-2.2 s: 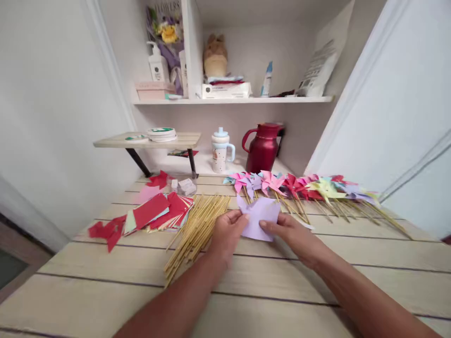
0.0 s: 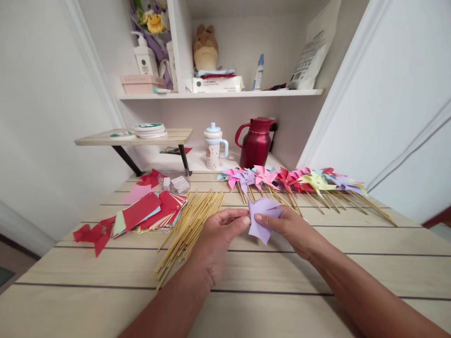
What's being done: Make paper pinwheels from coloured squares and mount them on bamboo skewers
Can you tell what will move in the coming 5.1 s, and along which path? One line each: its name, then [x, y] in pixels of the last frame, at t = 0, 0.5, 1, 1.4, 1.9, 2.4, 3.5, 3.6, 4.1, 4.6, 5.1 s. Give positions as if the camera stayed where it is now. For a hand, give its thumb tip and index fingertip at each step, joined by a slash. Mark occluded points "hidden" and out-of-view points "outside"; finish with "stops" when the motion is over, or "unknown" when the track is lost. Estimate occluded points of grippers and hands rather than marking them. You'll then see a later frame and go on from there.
lilac paper pinwheel: [262, 218] [255, 224] [256, 219] [251, 224] [248, 225] [233, 215] [241, 215] stops
left hand: [252, 220]/[248, 213] [251, 222]/[246, 219] [250, 219]/[243, 215] [251, 221]/[248, 224] [245, 219]/[243, 222] [231, 210]/[230, 209] [243, 214]/[243, 220] [242, 214]/[242, 218] [246, 216]/[245, 220] [243, 212]/[241, 215] [246, 215]/[245, 217]
right hand: [254, 217]/[254, 222] [251, 220]/[256, 230] [252, 216]/[254, 222] [248, 224]/[252, 230] [247, 223]/[247, 226] [254, 223]/[247, 215] [246, 225]/[247, 231] [246, 225]/[247, 231] [247, 228]/[253, 236] [248, 222]/[251, 231] [249, 224]/[255, 232]

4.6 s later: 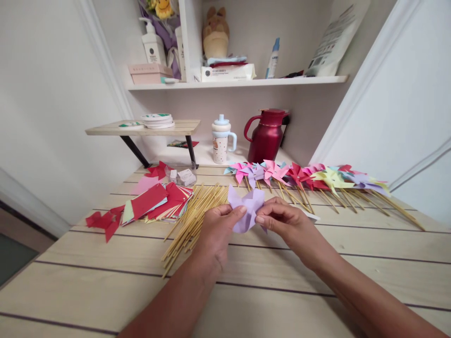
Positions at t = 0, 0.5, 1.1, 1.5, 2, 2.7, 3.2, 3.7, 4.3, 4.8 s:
lilac paper pinwheel: [247, 208] [249, 211] [249, 208] [254, 210] [260, 215] [269, 198] [258, 204] [258, 207] [245, 209] [226, 199]
left hand: [252, 206]/[249, 209] [255, 209]/[253, 211] [250, 206]/[250, 208] [247, 209]/[240, 222] [252, 213]/[250, 227] [256, 203]/[238, 188] [265, 208]/[257, 201] [261, 207]/[256, 206] [244, 203]/[242, 205] [224, 195]/[221, 197]
right hand: [256, 216]/[258, 226] [257, 218]/[263, 227] [257, 213]/[260, 216] [266, 209]/[273, 177] [259, 220]/[258, 220] [267, 198]/[267, 194] [258, 208]/[257, 205] [259, 208]/[256, 205] [258, 208]/[253, 206] [253, 220]/[255, 202]

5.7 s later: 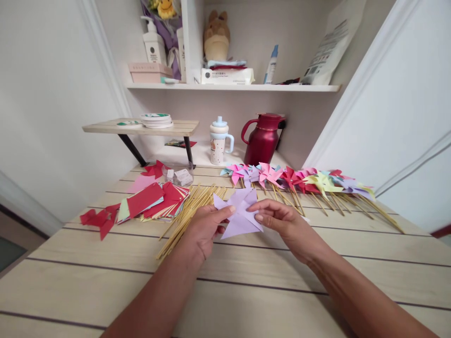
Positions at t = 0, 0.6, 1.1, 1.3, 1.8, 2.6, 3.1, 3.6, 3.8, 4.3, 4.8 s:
left hand: [240, 207]/[231, 215] [242, 211]/[235, 216] [245, 213]/[240, 215] [242, 209]/[238, 210] [248, 211]/[244, 211] [251, 212]/[246, 213] [251, 211]/[246, 210] [250, 210]/[246, 210] [251, 212]/[247, 211] [254, 213]/[249, 211] [241, 208]/[241, 208]
right hand: [255, 215]/[250, 212] [256, 218]/[250, 216] [255, 223]/[250, 219] [256, 225]/[248, 213] [252, 226]/[251, 227] [250, 219]/[259, 229] [251, 216]/[261, 226] [250, 216]/[256, 225] [249, 217]/[259, 227] [252, 219]/[264, 228] [260, 205]/[261, 199]

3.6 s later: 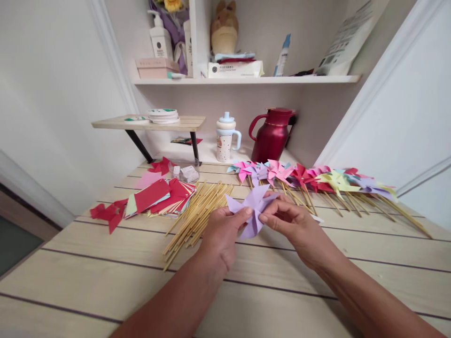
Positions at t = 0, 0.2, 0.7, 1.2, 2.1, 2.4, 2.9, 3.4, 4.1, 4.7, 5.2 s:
lilac paper pinwheel: [254, 208] [255, 209] [256, 211] [252, 206] [261, 216] [263, 217] [275, 197] [266, 204] [263, 209] [244, 205] [252, 208]
left hand: [260, 208]/[255, 207] [261, 209]/[257, 209] [264, 211]/[259, 208] [250, 205]/[250, 206] [260, 216]/[263, 221] [263, 218]/[267, 223] [230, 182]/[225, 174] [264, 203]/[264, 206] [266, 208]/[261, 206] [245, 202]/[242, 202] [255, 206]/[255, 206]
right hand: [260, 214]/[266, 223] [259, 215]/[269, 225] [262, 218]/[274, 227] [271, 203]/[272, 196] [263, 217]/[259, 206] [266, 220]/[261, 220] [277, 198]/[272, 198] [269, 207]/[264, 205] [265, 211]/[261, 209] [276, 208]/[273, 200] [265, 217]/[265, 217]

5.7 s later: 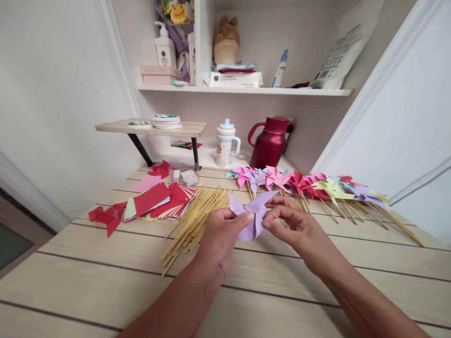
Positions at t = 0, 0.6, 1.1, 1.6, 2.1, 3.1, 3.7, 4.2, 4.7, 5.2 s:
lilac paper pinwheel: [253, 214] [254, 213] [253, 211] [261, 216] [264, 213] [261, 220] [252, 214] [243, 209] [251, 196] [237, 200]
small white box of thumbtacks: [318, 228] [318, 228] [318, 228] [318, 228] [318, 228] [318, 228] [318, 228] [318, 228] [318, 228] [294, 226]
left hand: [257, 212]/[255, 213] [257, 214]/[257, 213] [256, 211]/[253, 210] [264, 217]/[261, 214] [270, 219]/[263, 210] [260, 220]/[259, 220] [254, 216]/[253, 215] [246, 212]/[244, 210] [257, 199]/[249, 197] [242, 201]/[236, 201]
right hand: [262, 220]/[268, 226] [260, 222]/[268, 230] [263, 219]/[257, 201] [266, 219]/[267, 227] [270, 215]/[275, 228] [267, 220]/[270, 229] [273, 206]/[269, 206] [325, 182]/[316, 186] [313, 229]/[318, 237] [300, 228]/[290, 232]

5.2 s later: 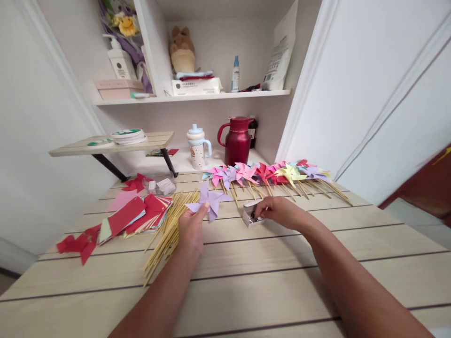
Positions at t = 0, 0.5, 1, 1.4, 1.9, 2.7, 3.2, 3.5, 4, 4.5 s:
metal thumbtack: hidden hidden hidden hidden hidden [241, 218] [226, 243] [225, 242] stops
right hand: [263, 215]/[257, 220] [257, 216]/[254, 220] [252, 212]/[251, 216] [256, 209]/[254, 213] [256, 215]/[252, 216] [242, 217]/[244, 220] [228, 240]/[227, 246] [229, 239]/[229, 241] [228, 232]/[228, 237] [226, 239]/[225, 240]

